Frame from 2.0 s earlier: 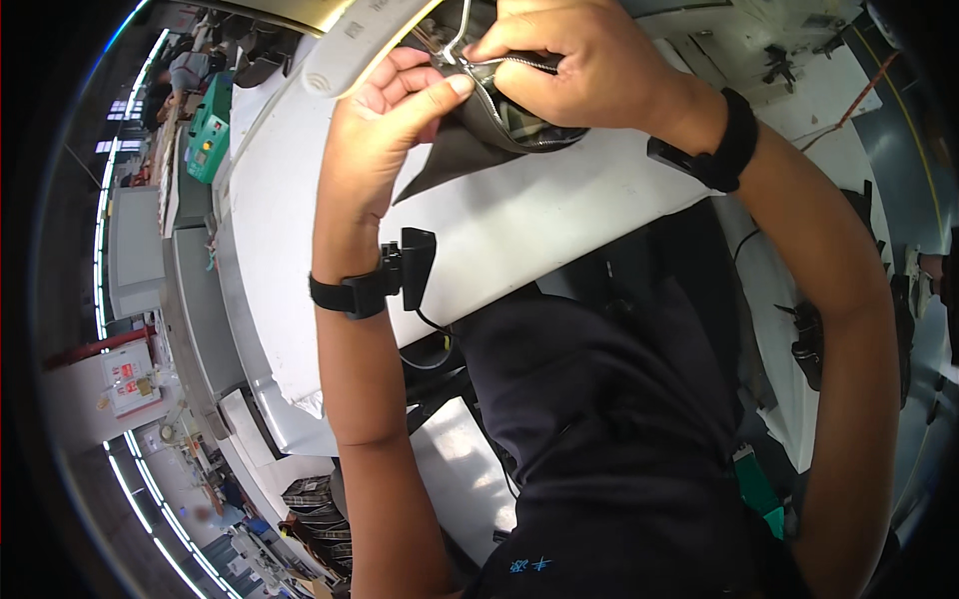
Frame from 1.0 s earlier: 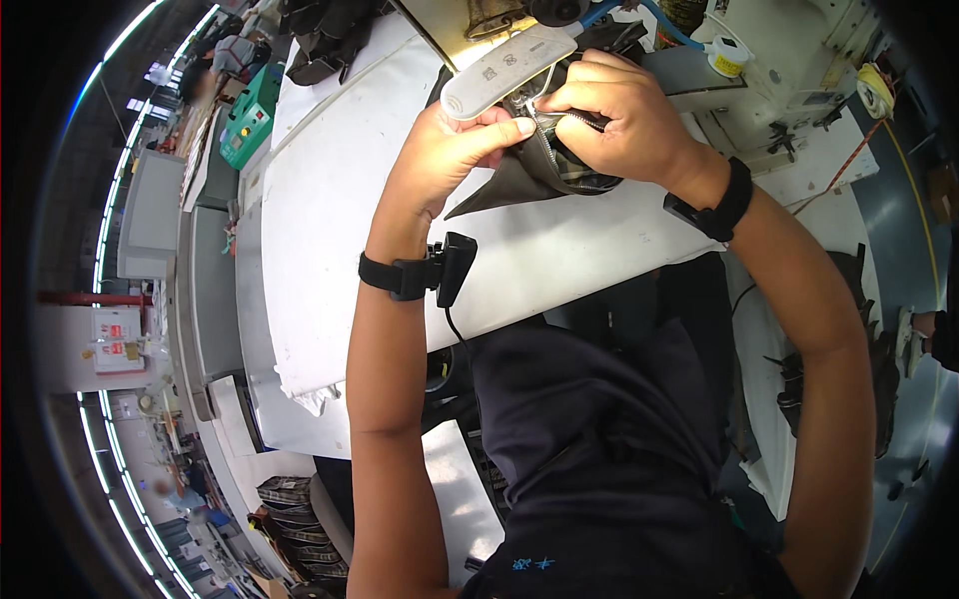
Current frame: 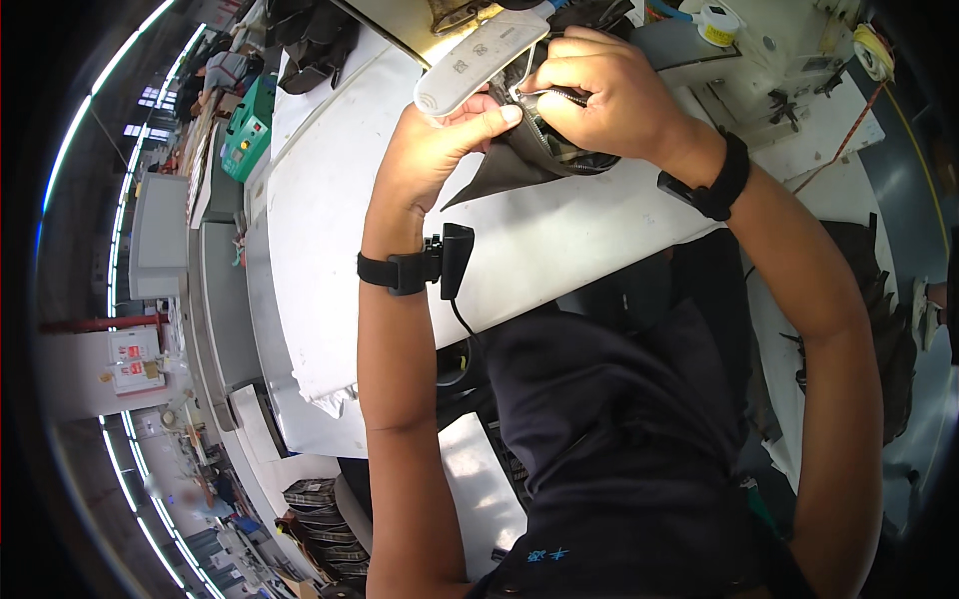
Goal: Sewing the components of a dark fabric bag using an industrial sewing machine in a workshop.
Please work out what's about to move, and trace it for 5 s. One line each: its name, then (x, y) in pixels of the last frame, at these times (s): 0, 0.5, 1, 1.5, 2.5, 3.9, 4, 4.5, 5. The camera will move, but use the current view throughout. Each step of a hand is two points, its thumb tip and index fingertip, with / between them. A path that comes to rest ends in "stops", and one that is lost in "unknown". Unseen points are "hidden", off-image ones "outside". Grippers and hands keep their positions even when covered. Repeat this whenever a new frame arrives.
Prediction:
dark olive zippered bag with plaid lining: (517, 150) (520, 153) (516, 150) (520, 147) (541, 127) (526, 228) (529, 236) (499, 209) (497, 214)
left hand: (519, 115)/(501, 91) (517, 123)/(504, 92) (516, 121)/(500, 94) (515, 117)/(499, 95) (533, 113)/(493, 95) (435, 194)/(423, 202) (442, 198)/(422, 191) (548, 234)/(523, 179) (562, 260)/(539, 220)
right hand: (544, 99)/(538, 89) (544, 95)/(538, 86) (543, 90)/(537, 84) (557, 97)/(539, 81) (523, 75)/(548, 66) (609, 273)/(640, 267) (603, 281)/(633, 273) (560, 171)/(560, 169) (568, 228)/(568, 205)

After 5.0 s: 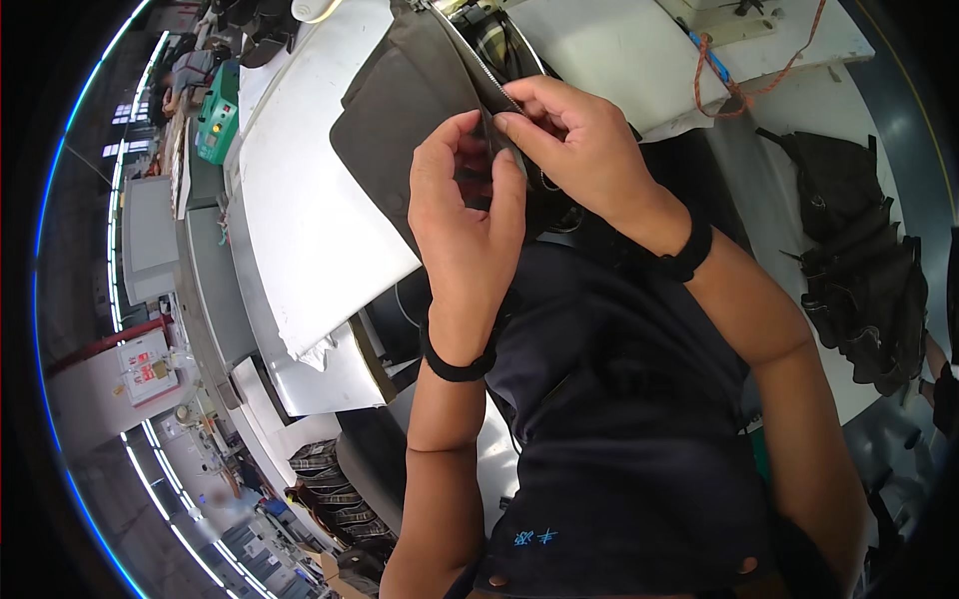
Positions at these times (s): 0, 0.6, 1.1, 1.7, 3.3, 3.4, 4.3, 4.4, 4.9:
dark olive zippered bag with plaid lining: (427, 120) (437, 113) (442, 116) (436, 119) (476, 172) (476, 172) (461, 166) (456, 166) (452, 141)
left hand: (503, 158)/(471, 118) (509, 156)/(482, 124) (516, 153)/(488, 122) (506, 164)/(502, 128) (486, 95)/(501, 68) (490, 93)/(505, 67) (504, 94)/(500, 103) (504, 94)/(498, 103) (364, 52)/(357, 37)
right hand: (507, 125)/(507, 104) (517, 135)/(516, 109) (525, 133)/(521, 116) (526, 134)/(520, 121) (521, 132)/(522, 124) (522, 131)/(523, 124) (524, 125)/(527, 116) (517, 122)/(521, 114) (506, 121)/(513, 124)

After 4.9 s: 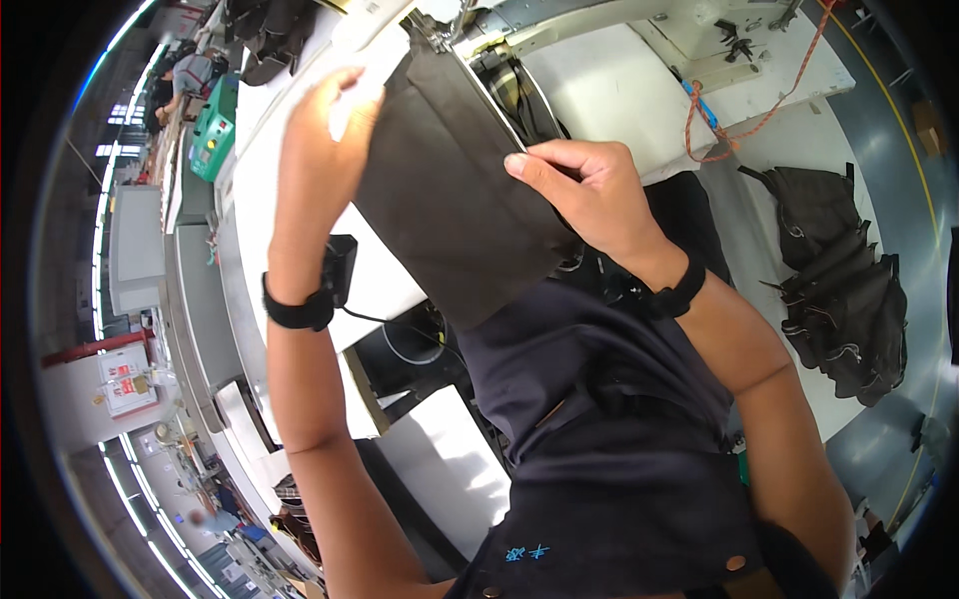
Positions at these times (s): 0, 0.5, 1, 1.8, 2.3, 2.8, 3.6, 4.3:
dark olive zippered bag with plaid lining: (462, 183) (459, 178) (450, 176) (448, 168) (441, 151) (445, 148) (436, 127) (442, 128)
left hand: (383, 87)/(375, 70) (411, 85)/(401, 102) (413, 88)/(398, 124) (408, 72)/(407, 85) (397, 47)/(398, 64) (392, 53)/(391, 66) (384, 43)/(384, 62) (400, 31)/(415, 5)
right hand: (514, 166)/(518, 168) (507, 154)/(504, 172) (514, 160)/(507, 173) (501, 125)/(492, 142) (473, 81)/(464, 102) (460, 67)/(447, 74) (471, 69)/(463, 73) (502, 73)/(495, 71)

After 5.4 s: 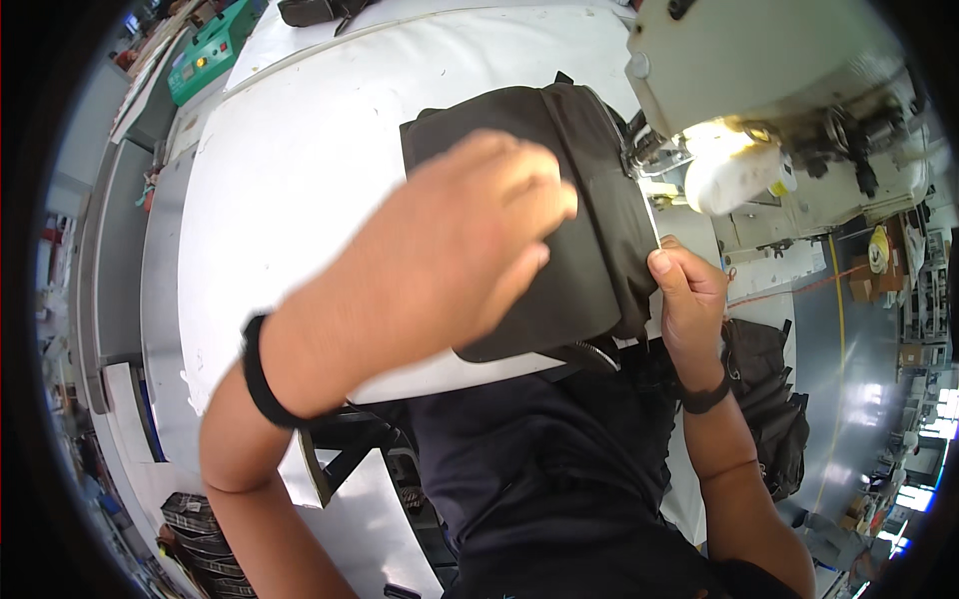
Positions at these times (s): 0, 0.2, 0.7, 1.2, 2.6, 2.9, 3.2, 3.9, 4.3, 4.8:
dark olive zippered bag with plaid lining: (557, 210) (539, 214) (575, 249) (579, 249) (580, 238) (569, 224) (582, 231) (583, 224) (586, 213) (572, 205)
left hand: (525, 250)/(558, 206) (551, 358)/(585, 320) (518, 367)/(548, 352) (571, 365)/(603, 323) (597, 360)/(625, 268) (596, 363)/(620, 264) (613, 378)/(630, 272) (607, 362)/(625, 249) (599, 330)/(617, 209) (584, 305)/(617, 222)
right hand: (649, 259)/(641, 265) (622, 294)/(634, 287) (602, 334)/(628, 320) (608, 332)/(620, 323) (618, 334)/(612, 330) (619, 334)/(617, 333) (629, 345)/(620, 347) (638, 322)/(627, 330) (634, 284)/(618, 300) (625, 259)/(605, 278)

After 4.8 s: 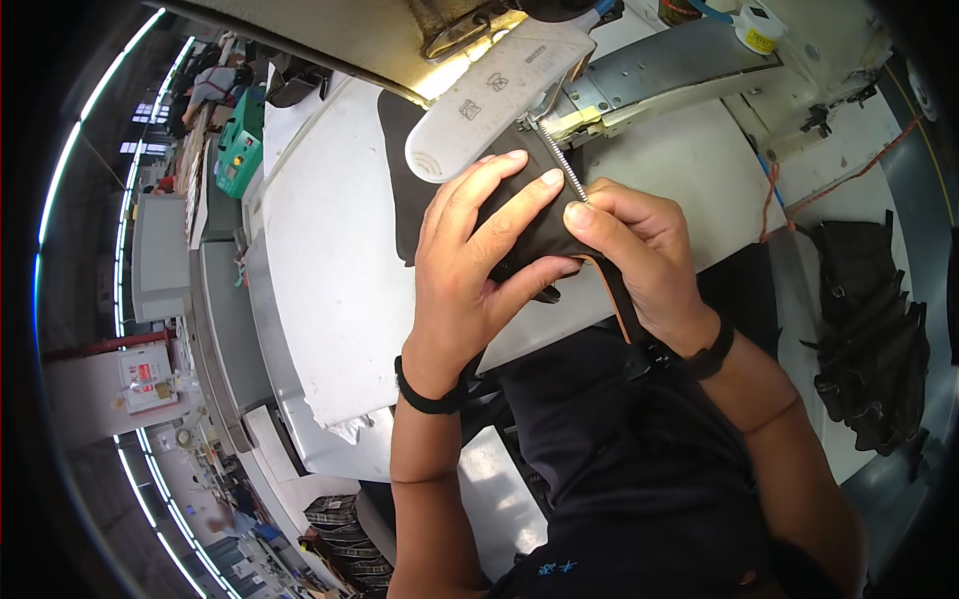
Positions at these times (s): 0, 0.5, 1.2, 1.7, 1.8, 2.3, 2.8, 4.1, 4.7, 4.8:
dark olive zippered bag with plaid lining: (494, 180) (482, 170) (502, 175) (466, 189) (461, 188) (459, 179) (443, 173) stops
left hand: (566, 266)/(548, 176) (549, 230)/(535, 164) (539, 211)/(516, 138) (531, 203)/(528, 150) (532, 202)/(531, 152) (541, 194)/(527, 147) (544, 183)/(533, 144) (547, 173)/(528, 141) (553, 175)/(533, 140) (553, 178)/(531, 142)
right hand: (571, 211)/(565, 236) (555, 176)/(546, 198) (558, 124)/(550, 177) (577, 196)/(571, 162) (578, 191)/(573, 160) (599, 136)/(595, 115) (544, 81)/(570, 95) (551, 81)/(567, 107) (553, 70)/(550, 92) (550, 72)/(547, 90)

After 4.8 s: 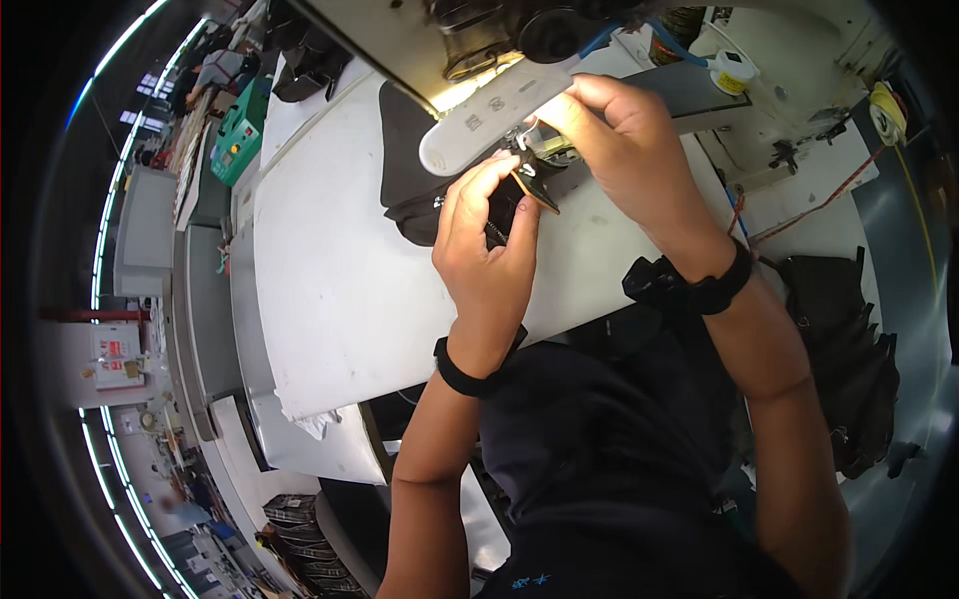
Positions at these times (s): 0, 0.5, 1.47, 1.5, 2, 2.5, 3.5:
dark olive zippered bag with plaid lining: (435, 177) (444, 188) (435, 192) (433, 192) (435, 187) (499, 163) (529, 168)
left hand: (533, 195)/(517, 160) (529, 199)/(512, 164) (533, 189)/(512, 160) (533, 190)/(512, 160) (547, 193)/(493, 167) (491, 162)/(487, 143) (494, 144)/(482, 128)
right hand: (541, 101)/(536, 117) (538, 102)/(540, 121) (546, 106)/(537, 121) (546, 106)/(537, 121) (543, 103)/(537, 117) (586, 190)/(580, 167) (539, 205)/(547, 189)

